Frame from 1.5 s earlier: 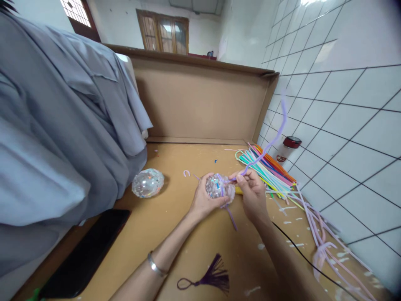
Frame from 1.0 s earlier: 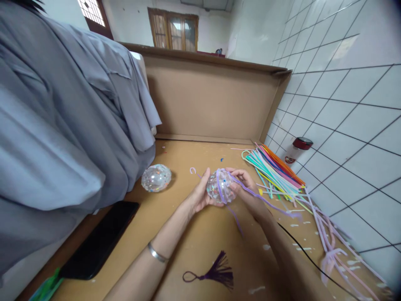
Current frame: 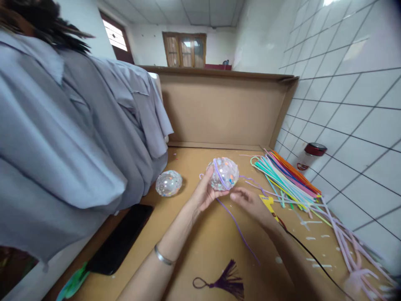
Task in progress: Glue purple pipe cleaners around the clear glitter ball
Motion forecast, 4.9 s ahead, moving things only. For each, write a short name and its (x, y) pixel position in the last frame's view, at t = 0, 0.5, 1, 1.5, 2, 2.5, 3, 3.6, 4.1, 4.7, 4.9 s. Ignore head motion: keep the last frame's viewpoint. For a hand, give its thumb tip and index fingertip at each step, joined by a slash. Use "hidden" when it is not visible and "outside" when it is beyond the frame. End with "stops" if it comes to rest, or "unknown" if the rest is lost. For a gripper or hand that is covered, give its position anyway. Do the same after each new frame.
clear glitter ball: (224, 174) (208, 164) (210, 166) (230, 180) (234, 181) (235, 183) (232, 184) stops
purple pipe cleaner: (236, 224) (228, 221) (215, 249) stops
purple pipe cleaner: (249, 183) (235, 173) (239, 173) (261, 201) (270, 208) (272, 213) (263, 217) (250, 206) (260, 205) (261, 206) (262, 208)
purple pipe cleaner: (219, 174) (203, 167) (205, 169) (229, 179) (236, 181) (234, 183) (232, 183) (225, 186) (233, 188) stops
left hand: (213, 165)/(222, 166) (190, 159)/(214, 165) (194, 159)/(217, 167) (226, 175)/(225, 169) (236, 189)/(226, 167) (234, 186)/(228, 167) (235, 195)/(229, 170) (227, 193)/(225, 169) (233, 207)/(229, 166) (237, 202)/(230, 168) (237, 203)/(233, 170)
right hand: (228, 195)/(228, 193) (230, 226)/(223, 221) (232, 189)/(231, 181) (238, 193)/(253, 161) (237, 194)/(242, 167) (245, 185)/(242, 174) (231, 201)/(238, 175) (235, 199)/(238, 183) (230, 213)/(239, 171) (236, 202)/(236, 175) (246, 190)/(241, 183)

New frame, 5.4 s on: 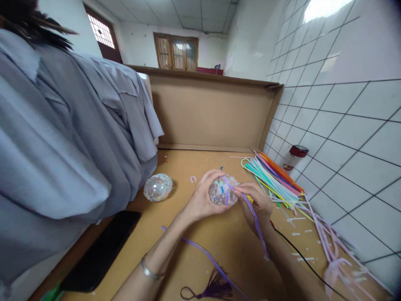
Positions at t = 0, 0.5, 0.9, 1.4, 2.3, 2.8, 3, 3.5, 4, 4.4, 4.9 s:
clear glitter ball: (224, 191) (223, 190) (221, 189) (221, 190) (226, 200) (222, 203) (220, 203) (226, 200) stops
purple pipe cleaner: (254, 214) (251, 218) (252, 216) (252, 217) (258, 216) (249, 219) (264, 233) (273, 202) (263, 183) (265, 179) (264, 171)
purple pipe cleaner: (227, 193) (226, 192) (224, 190) (225, 192) (229, 199) (223, 202) (222, 201) (229, 199) (227, 194) stops
left hand: (229, 207)/(227, 176) (230, 205)/(225, 176) (227, 203)/(224, 177) (227, 205)/(225, 183) (234, 207)/(229, 182) (222, 184)/(226, 185) (217, 180)/(226, 185) (228, 191)/(227, 185) (221, 185)/(225, 182) (226, 194)/(224, 181) (230, 196)/(226, 183)
right hand: (236, 191)/(232, 190) (231, 193)/(227, 194) (230, 194)/(225, 194) (231, 194)/(226, 190) (233, 190)/(228, 190) (227, 192)/(222, 187) (222, 196)/(221, 186) (235, 183)/(229, 189) (233, 184)/(226, 184) (234, 183)/(229, 189) (229, 187)/(226, 187)

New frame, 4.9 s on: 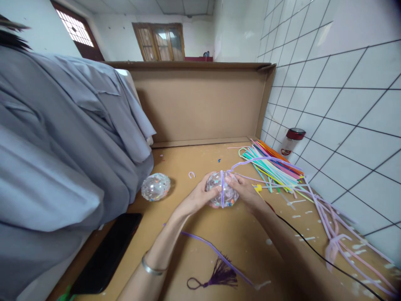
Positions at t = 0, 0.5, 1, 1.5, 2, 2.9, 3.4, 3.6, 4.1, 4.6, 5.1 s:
clear glitter ball: (222, 190) (222, 190) (221, 191) (219, 191) (219, 192) (219, 188) (220, 189) (220, 192) (221, 193) (222, 200) (228, 207)
purple pipe cleaner: (258, 159) (259, 170) (264, 187) (264, 200) (264, 206) (252, 217) (258, 194) (264, 191) (232, 159) (218, 172) (242, 163)
purple pipe cleaner: (222, 189) (220, 189) (219, 190) (217, 191) (217, 192) (219, 186) (220, 188) (219, 193) (227, 192) (227, 202) (232, 203)
left hand: (225, 188)/(221, 175) (219, 184)/(219, 174) (219, 187)/(218, 175) (220, 191)/(216, 176) (216, 192)/(215, 177) (220, 199)/(218, 172) (221, 199)/(221, 172) (220, 186)/(218, 174) (228, 203)/(219, 179) (228, 209)/(223, 188) (234, 219)/(229, 192)
right hand: (223, 179)/(222, 179) (222, 182)/(222, 177) (221, 191)/(223, 175) (219, 195)/(222, 175) (218, 197)/(221, 176) (220, 199)/(220, 172) (228, 178)/(224, 177) (228, 178)/(225, 178) (225, 182)/(224, 187) (227, 192)/(221, 196) (239, 182)/(236, 191)

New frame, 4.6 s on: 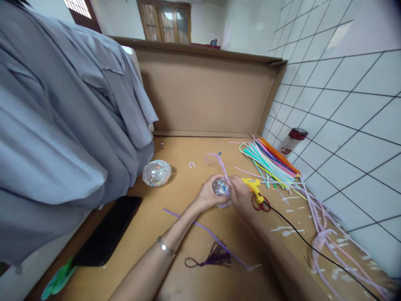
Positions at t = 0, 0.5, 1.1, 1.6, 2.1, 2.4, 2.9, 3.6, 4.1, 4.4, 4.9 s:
clear glitter ball: (222, 191) (228, 197) (218, 187) (222, 188) (220, 177) (227, 190) (219, 187) (220, 184) (223, 185) (223, 185) (220, 183)
purple pipe cleaner: (206, 228) (206, 228) (206, 228) (206, 228) (206, 228) (196, 242) (196, 239) stops
purple pipe cleaner: (221, 163) (252, 157) (228, 162) (240, 153) (220, 230) (182, 222) stops
purple pipe cleaner: (227, 192) (232, 194) (219, 183) (223, 186) (213, 177) (226, 188) (221, 184) stops
left hand: (227, 199)/(224, 179) (233, 208)/(230, 183) (224, 199)/(216, 176) (228, 199)/(219, 176) (226, 189)/(211, 165) (236, 202)/(223, 177) (228, 196)/(215, 175) (225, 191)/(213, 172) (226, 192)/(215, 174) (226, 189)/(215, 174) (216, 182)/(210, 173)
right hand: (229, 182)/(223, 186) (241, 173)/(237, 182) (234, 180)/(230, 182) (245, 176)/(240, 174) (250, 231)/(237, 235) (259, 237)/(247, 239) (232, 183)/(227, 183) (230, 190)/(226, 192) (233, 191)/(230, 197) stops

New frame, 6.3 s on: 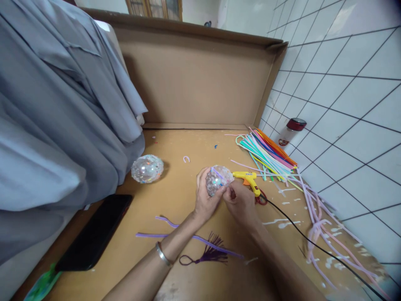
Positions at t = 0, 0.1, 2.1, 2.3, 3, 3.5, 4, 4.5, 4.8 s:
clear glitter ball: (219, 181) (219, 181) (229, 196) (233, 197) (227, 191) (221, 186) (219, 184) (218, 183) (207, 173)
purple pipe cleaner: (219, 175) (219, 174) (234, 187) (227, 170) (243, 140) (263, 160) (268, 161) (204, 229) (207, 237)
left hand: (224, 186)/(211, 168) (223, 185)/(210, 169) (229, 211)/(237, 190) (232, 211)/(237, 190) (227, 206)/(232, 183) (226, 199)/(222, 173) (226, 198)/(225, 177) (221, 194)/(224, 180) (211, 184)/(208, 166)

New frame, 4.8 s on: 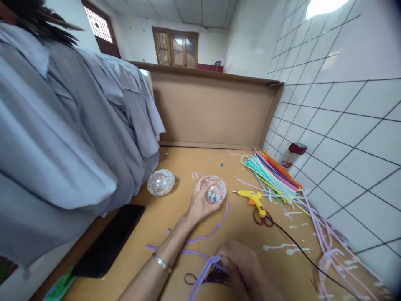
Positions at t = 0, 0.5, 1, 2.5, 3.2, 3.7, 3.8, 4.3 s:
clear glitter ball: (214, 190) (220, 199) stops
purple pipe cleaner: (212, 256) (218, 272) stops
left hand: (218, 201)/(216, 183) (221, 204)/(215, 182) (219, 206)/(217, 185) (221, 195)/(223, 186) (223, 192)/(226, 190) (211, 183)/(224, 190) stops

